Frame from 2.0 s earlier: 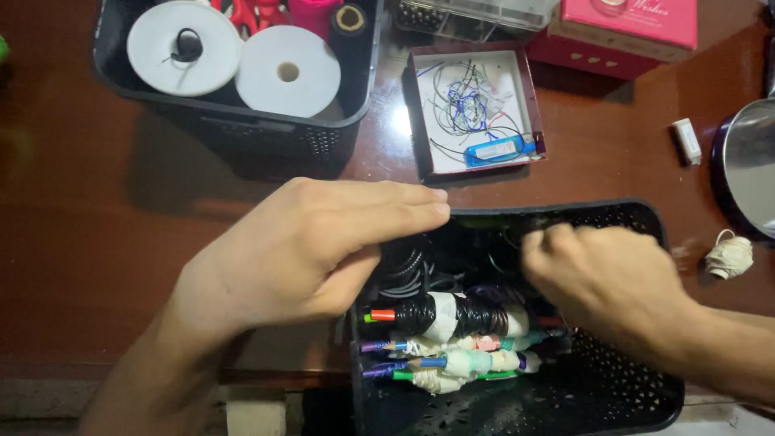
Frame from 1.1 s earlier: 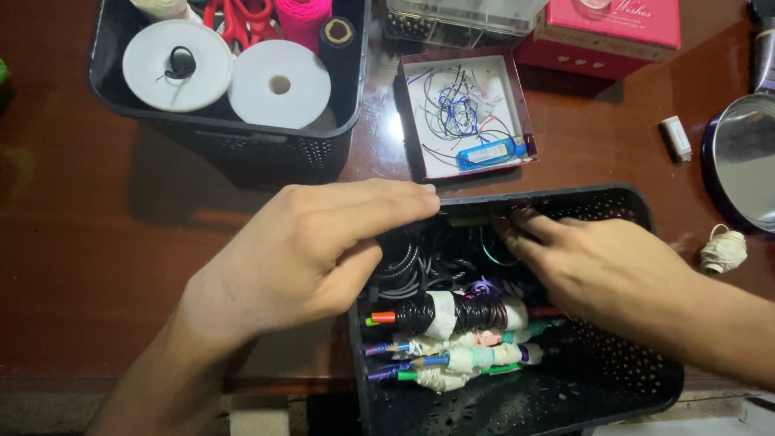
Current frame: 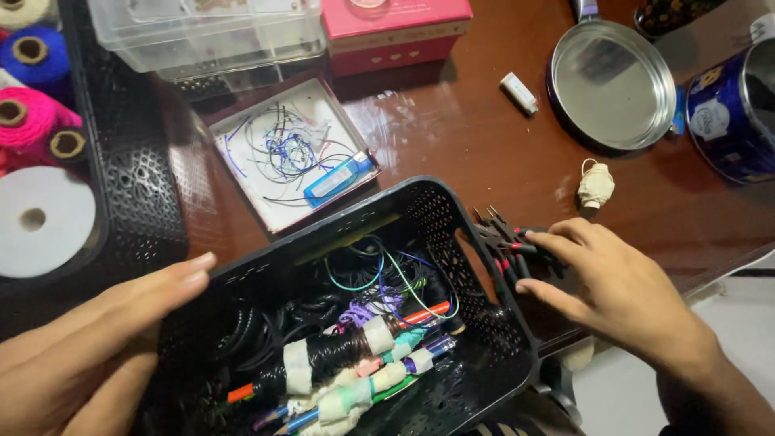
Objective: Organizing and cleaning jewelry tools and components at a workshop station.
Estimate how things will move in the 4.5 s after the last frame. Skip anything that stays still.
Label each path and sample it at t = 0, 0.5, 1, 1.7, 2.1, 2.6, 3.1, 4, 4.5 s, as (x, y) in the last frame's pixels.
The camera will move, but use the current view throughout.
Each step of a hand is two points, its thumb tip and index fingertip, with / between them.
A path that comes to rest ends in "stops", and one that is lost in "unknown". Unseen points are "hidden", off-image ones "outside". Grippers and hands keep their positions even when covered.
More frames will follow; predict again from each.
black plastic basket of cord-wrapped pencils: (351, 327) (357, 323) (356, 325) (355, 329) (355, 325) (354, 323) (366, 333) (377, 338) (382, 336)
long-nose pliers with black and red handles: (515, 240) (530, 237) (539, 223) (540, 237) (679, 184) (687, 234) (608, 243) (448, 260) (347, 287)
left hand: (143, 331)/(195, 272) (155, 340)/(200, 271) (150, 343)/(196, 271) (145, 349)/(190, 280) (145, 352)/(189, 279) (146, 355)/(189, 274) (150, 355)/(188, 276) (142, 336)/(161, 283) (143, 330)/(165, 277)
right hand: (524, 290)/(534, 235) (560, 263)/(545, 231) (584, 230)/(564, 216) (609, 220)/(579, 213) (706, 202)/(670, 201) (743, 188)/(670, 185) (614, 247)/(592, 186) (441, 250)/(425, 268) (379, 307)/(349, 272)

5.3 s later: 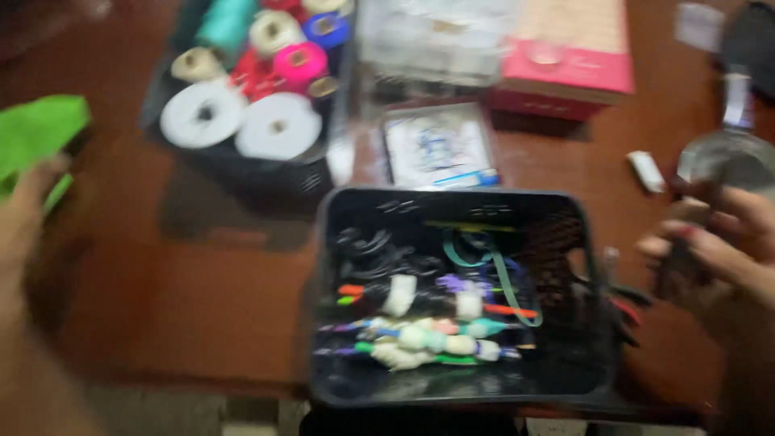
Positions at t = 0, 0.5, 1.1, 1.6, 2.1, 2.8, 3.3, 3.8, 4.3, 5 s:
black plastic basket of cord-wrapped pencils: (460, 294) (460, 294) (460, 294) (327, 303) (218, 283) stops
long-nose pliers with black and red handles: (690, 230) (696, 232) (749, 284) (756, 310) (612, 298) (470, 286) (517, 237) (469, 249) (449, 241) (537, 267)
green cleaning cloth: (39, 143) (155, 260) (626, 435) (532, 429) (532, 429) outside (526, 328) (567, 358) (551, 374) (586, 386)
left hand: (58, 179)/(63, 180) (144, 334)/(148, 316) outside (280, 433)/(306, 380) unknown
right hand: (679, 229)/(666, 207) (710, 243)/(705, 218) outside outside (650, 349)/(666, 311) outside/(621, 430) (523, 357)/(540, 275) (588, 372)/(573, 325) (577, 385)/(547, 334) (675, 310)/(643, 339)

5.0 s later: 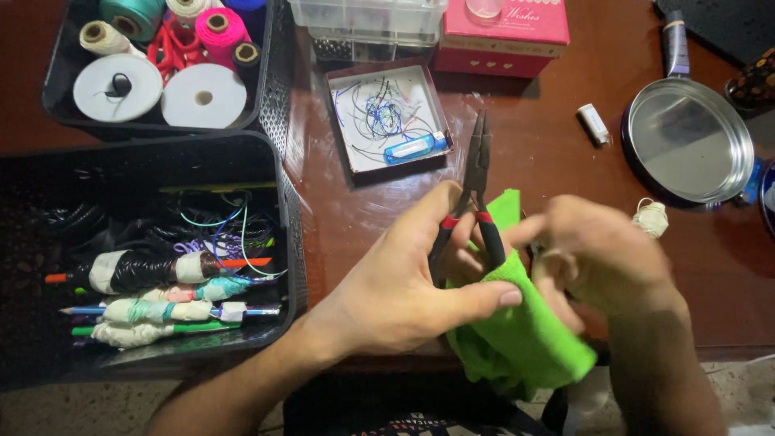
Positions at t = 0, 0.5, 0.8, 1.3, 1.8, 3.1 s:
long-nose pliers with black and red handles: (470, 208) (467, 221) (455, 230) (480, 256) (479, 246) (456, 221)
green cleaning cloth: (518, 315) (549, 336) (541, 261) (522, 266) (522, 263) (543, 239)
left hand: (508, 298)/(491, 236) (506, 304)/(484, 259) (483, 266)/(454, 254) (498, 300)/(483, 271) (495, 285)/(477, 266) (476, 256)/(456, 220)
right hand: (592, 237)/(567, 268) (572, 303)/(555, 310) (550, 214)/(514, 199) (509, 240)/(502, 236) (515, 221)/(505, 228) (558, 195)/(541, 182)

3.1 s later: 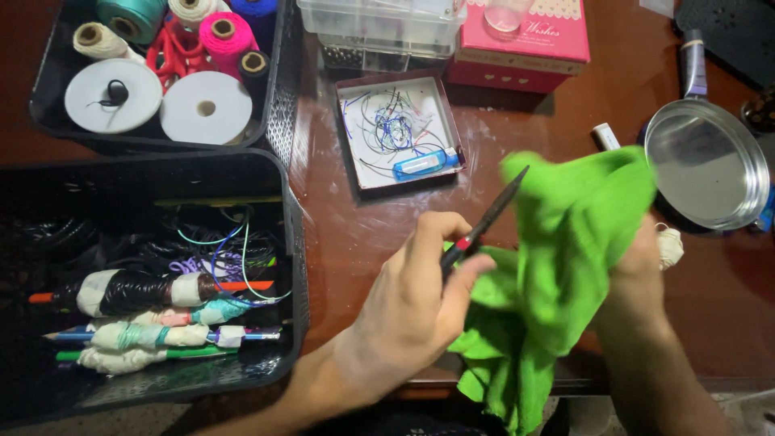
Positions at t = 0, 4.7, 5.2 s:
long-nose pliers with black and red handles: (470, 240) (204, 243) (204, 243)
left hand: (490, 277)/(470, 239) (582, 328)/(551, 284) (571, 318)/(587, 258)

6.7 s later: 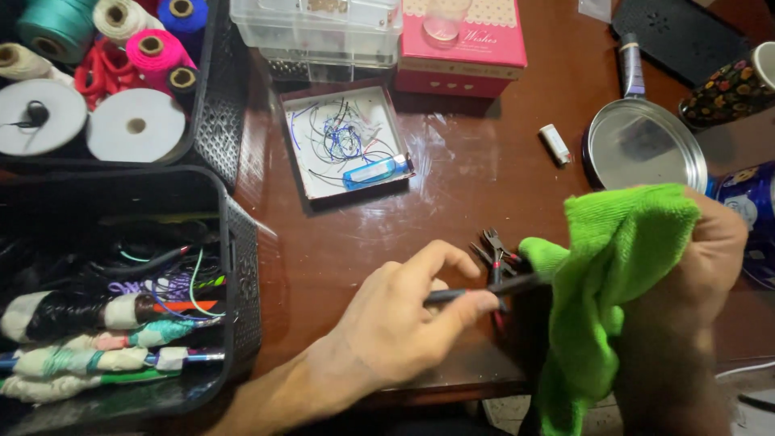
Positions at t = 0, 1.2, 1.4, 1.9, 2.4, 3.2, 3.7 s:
green cleaning cloth: (602, 279) (550, 318) (544, 312) (541, 316) (540, 315) (566, 322) (552, 276)
small pliers with black and red handles: (487, 291) (468, 271) (482, 266) (483, 271) (482, 276) (514, 304) (491, 259)
left hand: (488, 304)/(470, 278) (472, 288)/(453, 262) (443, 280)/(446, 260) (478, 292)/(473, 262) (474, 292)/(486, 285) (490, 293)/(522, 313) (473, 274)/(497, 283)
right hand: (649, 204)/(618, 210) (528, 265)/(506, 251) (535, 251)/(519, 241) (536, 229)/(509, 245) (557, 243)/(532, 239) (561, 258)/(546, 281) (561, 201)/(550, 200)

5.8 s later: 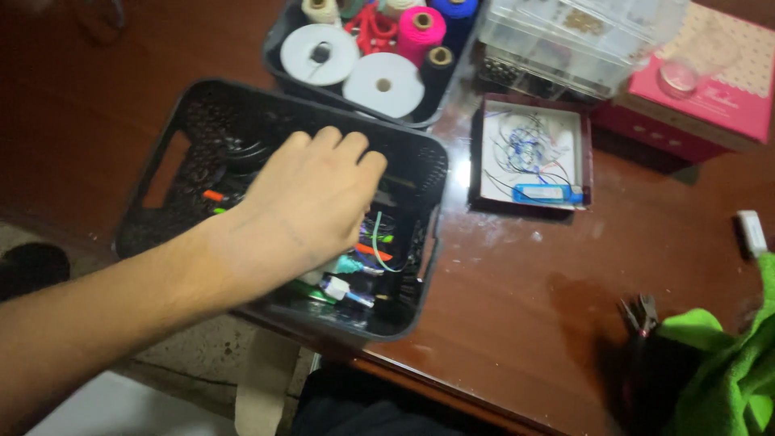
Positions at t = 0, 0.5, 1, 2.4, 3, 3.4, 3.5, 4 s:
green cleaning cloth: hidden hidden outside (742, 400) (724, 419) (735, 413) (737, 411) (756, 421)
wire cutters with black and red handles: (644, 325) (644, 325) (644, 325) (703, 317) (703, 343) (723, 349) (727, 352) (741, 356)
left hand: (350, 206)/(355, 184) (322, 208)/(345, 172) outside/(583, 411) (698, 367)/(671, 375) (701, 362)/(658, 371) (719, 351)/(661, 373) (720, 350)/(674, 371) (737, 360)/(692, 381)

